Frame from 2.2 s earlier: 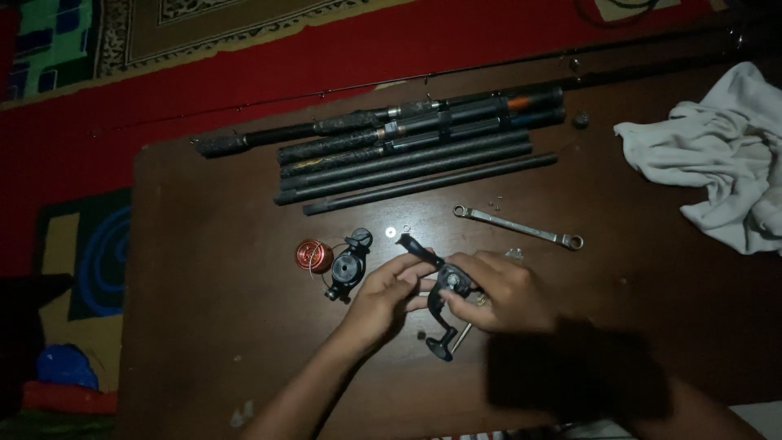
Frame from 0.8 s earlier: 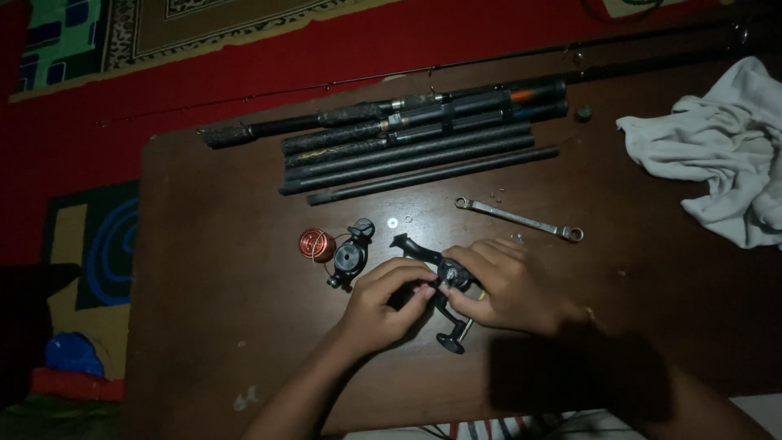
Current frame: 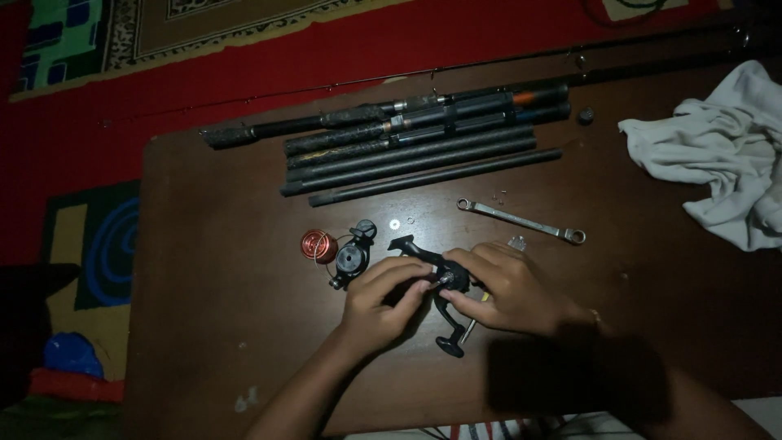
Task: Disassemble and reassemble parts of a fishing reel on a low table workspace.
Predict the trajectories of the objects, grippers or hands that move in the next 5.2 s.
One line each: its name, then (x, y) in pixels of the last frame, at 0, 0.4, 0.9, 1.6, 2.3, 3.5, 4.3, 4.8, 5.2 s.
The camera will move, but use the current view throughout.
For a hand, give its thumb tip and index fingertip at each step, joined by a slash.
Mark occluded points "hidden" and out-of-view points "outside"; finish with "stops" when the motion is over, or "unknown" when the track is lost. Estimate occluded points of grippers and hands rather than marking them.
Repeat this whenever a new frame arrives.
black fishing reel body with crank handle: (452, 277) (451, 278) (452, 278) (452, 278) (453, 278) (451, 269) (447, 269) (441, 268) (441, 266)
left hand: (426, 280)/(430, 269) (421, 296)/(421, 280) (431, 295)/(428, 265) (442, 292)/(445, 269) (440, 281)/(449, 269) (443, 275)/(451, 261) (446, 279)/(448, 263) (439, 276)/(438, 258) (436, 275)/(435, 253)

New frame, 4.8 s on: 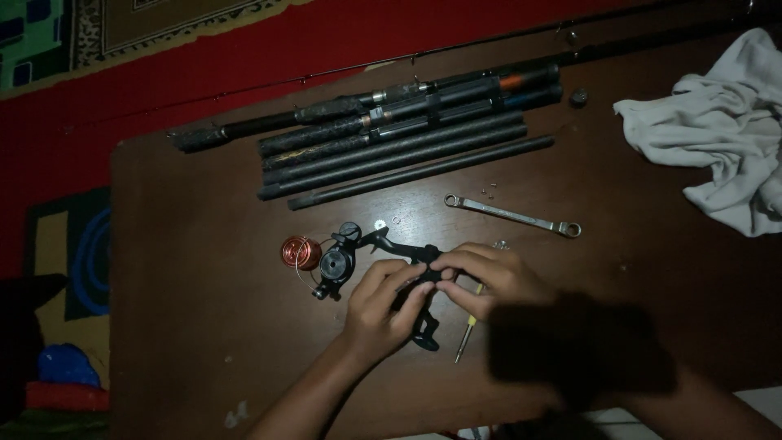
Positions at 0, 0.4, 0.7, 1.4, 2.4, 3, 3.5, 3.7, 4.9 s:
black fishing reel body with crank handle: (429, 271) (428, 269) (429, 267) (429, 263) (443, 303) (446, 309) (445, 312) stops
left hand: (427, 280)/(424, 261) (424, 278)/(421, 256) (423, 279)/(421, 252) (425, 277)/(414, 251) (432, 316)/(435, 282) (433, 323)/(435, 286) (437, 329)/(438, 293) (437, 328)/(435, 300) (436, 334)/(428, 313)
right hand: (443, 281)/(436, 270) (440, 282)/(432, 269) (444, 281)/(435, 266) (442, 274)/(436, 260) (458, 309)/(447, 303) (450, 326)/(438, 306) (447, 332)/(445, 311) (447, 330)/(443, 312) (458, 347)/(432, 319)

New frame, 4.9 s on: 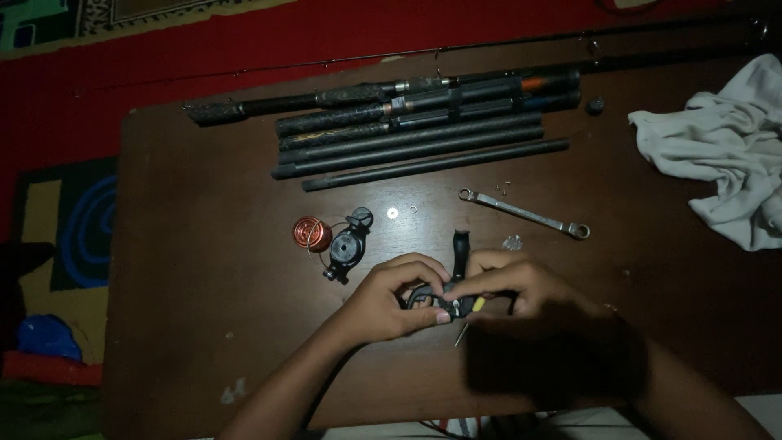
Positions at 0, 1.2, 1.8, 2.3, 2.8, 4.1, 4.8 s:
left hand: (445, 319)/(438, 299) (445, 314)/(441, 298) (446, 313)/(442, 298) (444, 304)/(440, 295) (442, 301)/(441, 296) (442, 308)/(436, 299) (444, 309)/(438, 301)
right hand: (469, 331)/(444, 303) (466, 308)/(459, 293) (466, 311)/(456, 293) (469, 308)/(459, 291) (467, 312)/(456, 296) (460, 312)/(443, 299) (460, 311)/(446, 289)

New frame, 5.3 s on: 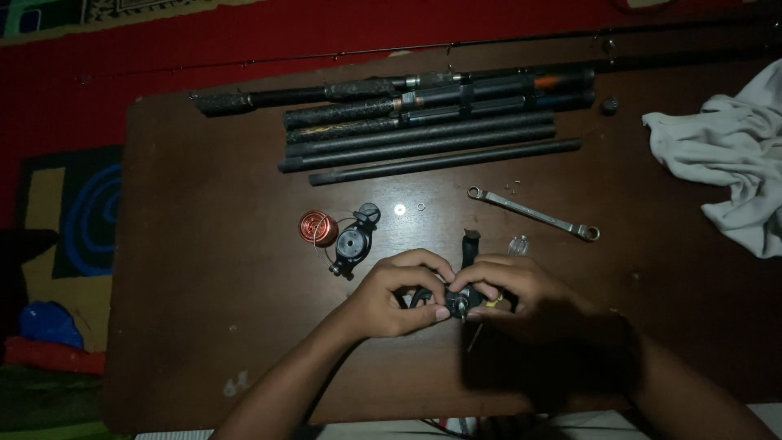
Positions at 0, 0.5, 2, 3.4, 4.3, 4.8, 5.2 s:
left hand: (444, 314)/(440, 306) (445, 307)/(439, 303) (445, 307)/(443, 296) (445, 305)/(440, 299) (446, 302)/(441, 296) (453, 302)/(444, 292) (455, 297)/(443, 292)
right hand: (468, 321)/(452, 292) (466, 315)/(454, 293) (466, 311)/(453, 288) (467, 308)/(453, 286) (465, 312)/(448, 288) (454, 312)/(445, 278) (451, 309)/(451, 278)

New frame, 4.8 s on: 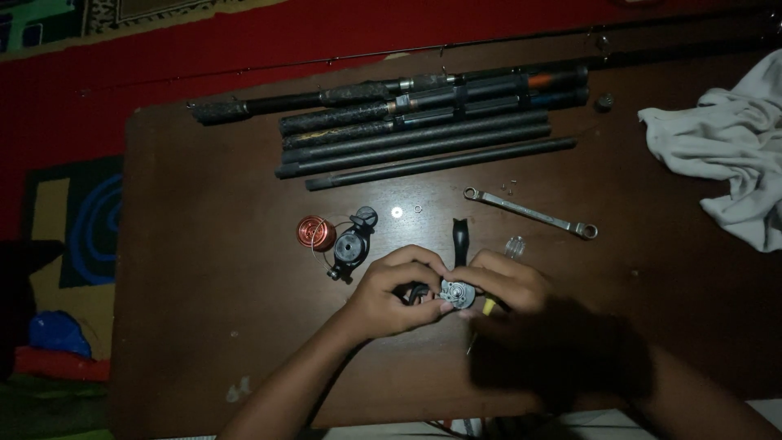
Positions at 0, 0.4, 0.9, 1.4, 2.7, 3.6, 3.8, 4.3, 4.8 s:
black fishing reel body with crank handle: (458, 293) (459, 292) (458, 292) (458, 290) (460, 294) (470, 255) (504, 216) (437, 244) (449, 237)
left hand: (450, 302)/(441, 293) (452, 298)/(439, 293) (450, 298)/(439, 293) (450, 297)/(439, 290) (448, 303)/(441, 275) (414, 276)/(391, 228) (431, 299)/(428, 262) (435, 297)/(442, 280) (432, 305)/(436, 305)
right hand: (452, 312)/(442, 279) (448, 310)/(448, 279) (440, 304)/(443, 277) (452, 308)/(446, 275) (477, 301)/(472, 258) (552, 255)/(538, 248) (495, 298)/(498, 274) (445, 311)/(435, 291) (512, 221)/(506, 205)

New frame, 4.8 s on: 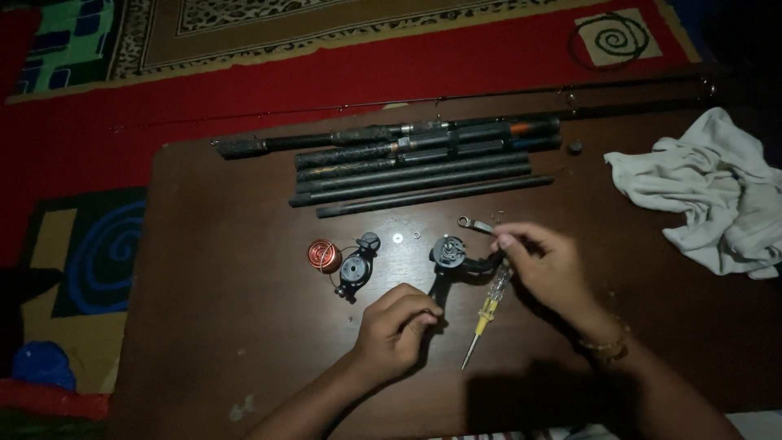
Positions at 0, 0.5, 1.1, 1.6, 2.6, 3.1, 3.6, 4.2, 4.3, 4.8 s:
black fishing reel body with crank handle: (447, 254) (440, 253) (427, 241) (422, 239) (424, 238) (423, 236) (435, 245) (473, 284) (472, 282) (450, 257)
left hand: (433, 314)/(437, 314) (432, 306)/(435, 304) (420, 295)/(423, 293) (417, 293)/(419, 292) (415, 293)/(418, 292) (414, 293)/(419, 292) (413, 299)/(416, 294) (428, 330)/(430, 329) (430, 334)/(435, 330) (420, 311)/(421, 311)
right hand: (502, 242)/(496, 229) (489, 288)/(487, 267) (480, 301)/(473, 289) (482, 296)/(471, 289) (482, 299)/(487, 281) (477, 297)/(482, 279) (514, 276)/(493, 246) (489, 281)/(477, 260) (491, 276)/(483, 261) (517, 258)/(488, 246)

